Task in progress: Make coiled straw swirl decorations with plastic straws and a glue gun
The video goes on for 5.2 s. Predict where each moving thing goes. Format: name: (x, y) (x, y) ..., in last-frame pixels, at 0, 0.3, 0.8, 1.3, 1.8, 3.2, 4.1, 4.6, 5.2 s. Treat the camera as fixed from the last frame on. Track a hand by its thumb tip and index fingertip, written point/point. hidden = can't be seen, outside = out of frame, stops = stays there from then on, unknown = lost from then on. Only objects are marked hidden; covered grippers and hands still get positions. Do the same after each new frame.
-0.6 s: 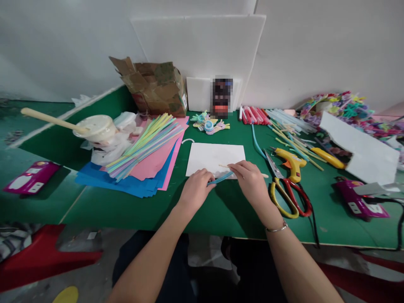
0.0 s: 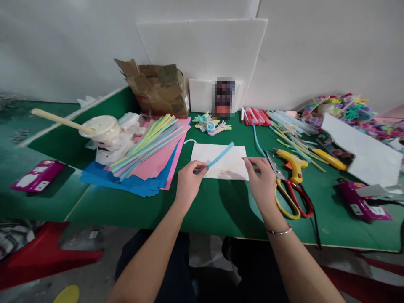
light blue straw strips: (218, 157) (233, 166) (237, 164) (238, 163) (242, 163) (244, 163) (249, 166) (246, 165) (251, 166)
left hand: (205, 169)/(208, 168) (217, 175)/(219, 173) (216, 174)/(218, 173) (216, 173)/(217, 175) (219, 176)/(223, 173) (223, 180)/(223, 180) (221, 175)/(221, 185) (224, 179)/(224, 178) (224, 180)/(223, 181)
right hand: (246, 160)/(241, 160) (232, 165)/(225, 167) (239, 160)/(232, 162) (239, 161)/(231, 161) (236, 163)/(230, 169) (225, 170)/(228, 178) (225, 171)/(226, 179) (228, 168)/(231, 178) (225, 172)/(228, 181)

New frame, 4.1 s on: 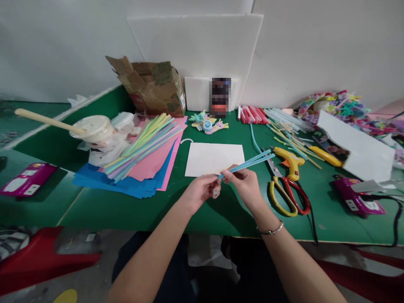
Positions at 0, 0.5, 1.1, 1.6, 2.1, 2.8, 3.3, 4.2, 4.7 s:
left hand: (218, 175)/(218, 185) (221, 179)/(221, 177) (221, 179)/(220, 181) (224, 181)/(223, 178) (219, 175)/(220, 185) (217, 174)/(216, 185) (213, 172)/(213, 180) (218, 175)/(218, 183) (219, 173)/(221, 182)
right hand: (222, 171)/(224, 178) (225, 167)/(229, 177) (222, 171)/(225, 180) (226, 167)/(230, 177) (225, 168)/(228, 177) (221, 170)/(221, 177) (225, 166)/(222, 174) (223, 171)/(224, 181) (230, 164)/(231, 174)

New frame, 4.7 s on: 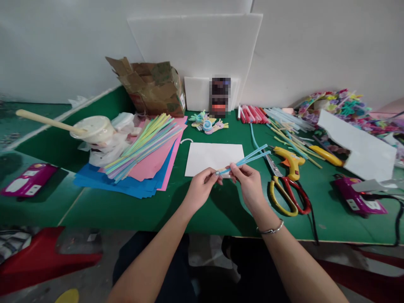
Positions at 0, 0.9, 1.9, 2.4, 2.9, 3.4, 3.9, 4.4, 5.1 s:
light blue straw strips: (244, 161) (241, 163) (236, 163) (237, 162) (233, 164) stops
left hand: (219, 172)/(221, 181) (221, 178)/(219, 178) (212, 172)/(211, 182) (216, 174)/(217, 173) (217, 175)/(218, 175) (219, 177)/(221, 174) (218, 178)/(220, 172) (218, 173)/(219, 174) (214, 175)/(215, 176)
right hand: (230, 164)/(230, 174) (229, 164)/(231, 177) (235, 160)/(232, 170) (235, 160)/(228, 161) (226, 166)/(230, 168) (222, 170)/(226, 174) (228, 165)/(230, 169) (221, 171)/(225, 173) (227, 167)/(230, 172)

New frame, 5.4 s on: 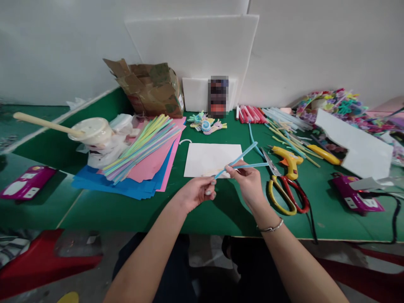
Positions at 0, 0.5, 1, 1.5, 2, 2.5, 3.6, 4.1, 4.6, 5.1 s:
left hand: (214, 177)/(214, 184) (219, 176)/(215, 168) (215, 175)/(215, 182) (213, 170)/(212, 168) (215, 173)/(211, 181) (213, 174)/(212, 184) (209, 169)/(210, 177) (213, 172)/(211, 171) (215, 175)/(218, 177) (207, 171)/(208, 178)
right hand: (226, 168)/(229, 173) (230, 164)/(233, 168) (230, 165)/(233, 169) (233, 163)/(235, 166) (230, 165)/(233, 168) (228, 166)/(232, 169) (232, 163)/(233, 166) (235, 162)/(235, 167) (236, 161)/(238, 166) (233, 163)/(234, 169)

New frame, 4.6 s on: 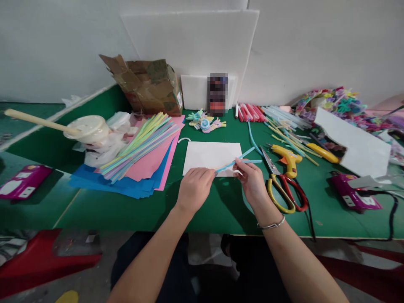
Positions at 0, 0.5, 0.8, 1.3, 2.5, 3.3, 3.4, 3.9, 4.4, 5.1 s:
light blue straw strips: (237, 161) (234, 162) (236, 161) (235, 162) (234, 163) (232, 162) (233, 161) (231, 164) stops
left hand: (213, 174)/(216, 176) (206, 170)/(207, 177) (212, 170)/(209, 163) (214, 175)/(214, 175) (212, 173)/(211, 167) (207, 170)/(208, 177) (208, 171)/(208, 177) (215, 175)/(217, 173) (210, 172)/(214, 173) (209, 170)/(214, 172)
right hand: (235, 159)/(236, 165) (232, 161)/(232, 167) (235, 160)/(234, 161) (235, 159)/(235, 164) (236, 159)/(235, 163) (237, 158)/(234, 160) (237, 158)/(233, 160) (233, 160)/(228, 160) (237, 158)/(238, 164) (233, 160)/(235, 163)

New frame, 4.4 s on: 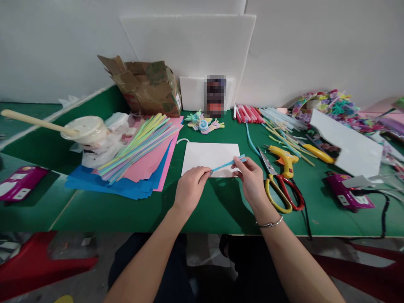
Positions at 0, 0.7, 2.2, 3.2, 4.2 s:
left hand: (209, 173)/(213, 173) (208, 171)/(212, 173) (207, 172)/(208, 166) (204, 177)/(213, 172) (208, 174)/(212, 170)

